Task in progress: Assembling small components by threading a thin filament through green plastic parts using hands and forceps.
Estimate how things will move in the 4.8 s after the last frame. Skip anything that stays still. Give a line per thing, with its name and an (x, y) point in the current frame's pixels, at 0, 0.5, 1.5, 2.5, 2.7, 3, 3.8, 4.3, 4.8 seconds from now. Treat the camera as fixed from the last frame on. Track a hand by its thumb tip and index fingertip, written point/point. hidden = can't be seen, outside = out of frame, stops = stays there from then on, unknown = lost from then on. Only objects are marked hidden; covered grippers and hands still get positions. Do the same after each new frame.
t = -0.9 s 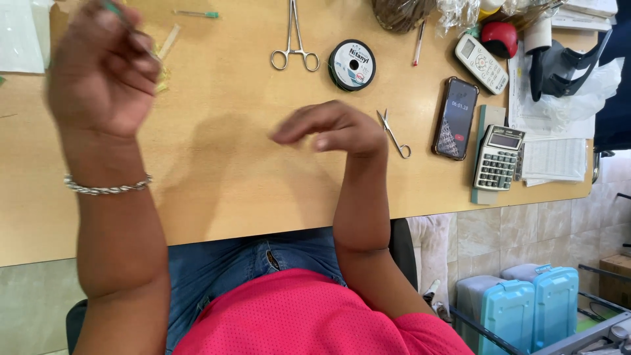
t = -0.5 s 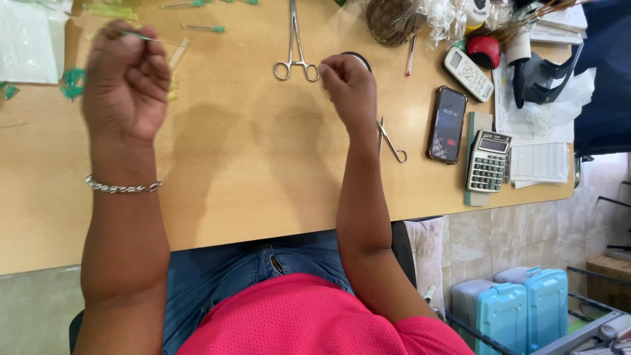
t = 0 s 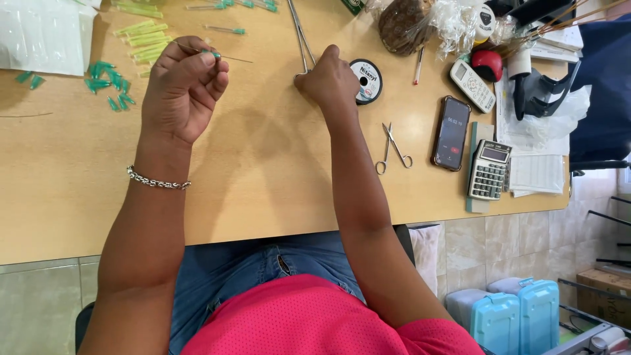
needle with green hub: (217, 55) (225, 58) (217, 47) (233, 51) stops
long steel forceps: (300, 35) (298, 41) (343, 48) (254, 90) (254, 90) (256, 91) stops
left hand: (213, 57)/(201, 49) (221, 61)/(210, 52) (213, 50)/(201, 47) (229, 59)/(219, 55) (230, 58)/(219, 55) (230, 58)/(225, 51) (229, 56)/(232, 56) (232, 57)/(236, 59) (232, 57)/(235, 60)
right hand: (305, 79)/(324, 67) (309, 86)/(325, 66) (331, 119)/(315, 80) (272, 155)/(272, 153) (270, 156)/(272, 152) (259, 158)/(275, 149) stops

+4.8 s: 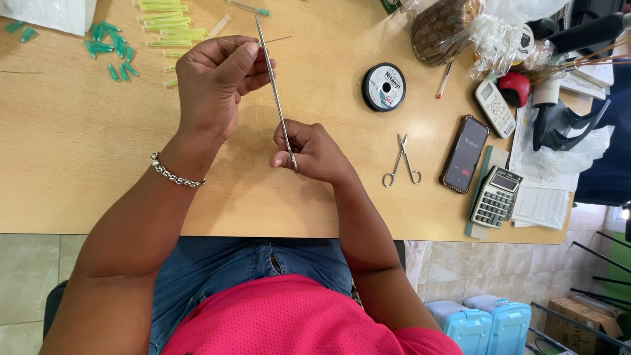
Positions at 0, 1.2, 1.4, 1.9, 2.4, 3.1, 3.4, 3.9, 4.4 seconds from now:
needle with green hub: (260, 42) (255, 45) (257, 44) (260, 44) (212, 8) (246, 41) (268, 62) (289, 89) (303, 100)
long steel forceps: (275, 91) (267, 92) (270, 87) (282, 109) (363, 54) (347, 65) (338, 68) stops
left hand: (255, 47)/(257, 50) (250, 50)/(245, 60) (254, 50)/(252, 56) (253, 49)/(256, 47) (209, 13)/(216, 15) (238, 47)/(243, 44) (260, 67)/(268, 59) (279, 83)/(287, 85) (294, 100)/(295, 97)
right hand: (269, 159)/(289, 151) (254, 163)/(282, 149) (256, 156)/(287, 142) (279, 184)/(266, 143) (331, 114)/(364, 80) (342, 110)/(362, 100) (339, 113)/(351, 99) (304, 92)/(306, 78) (299, 105)/(305, 92)

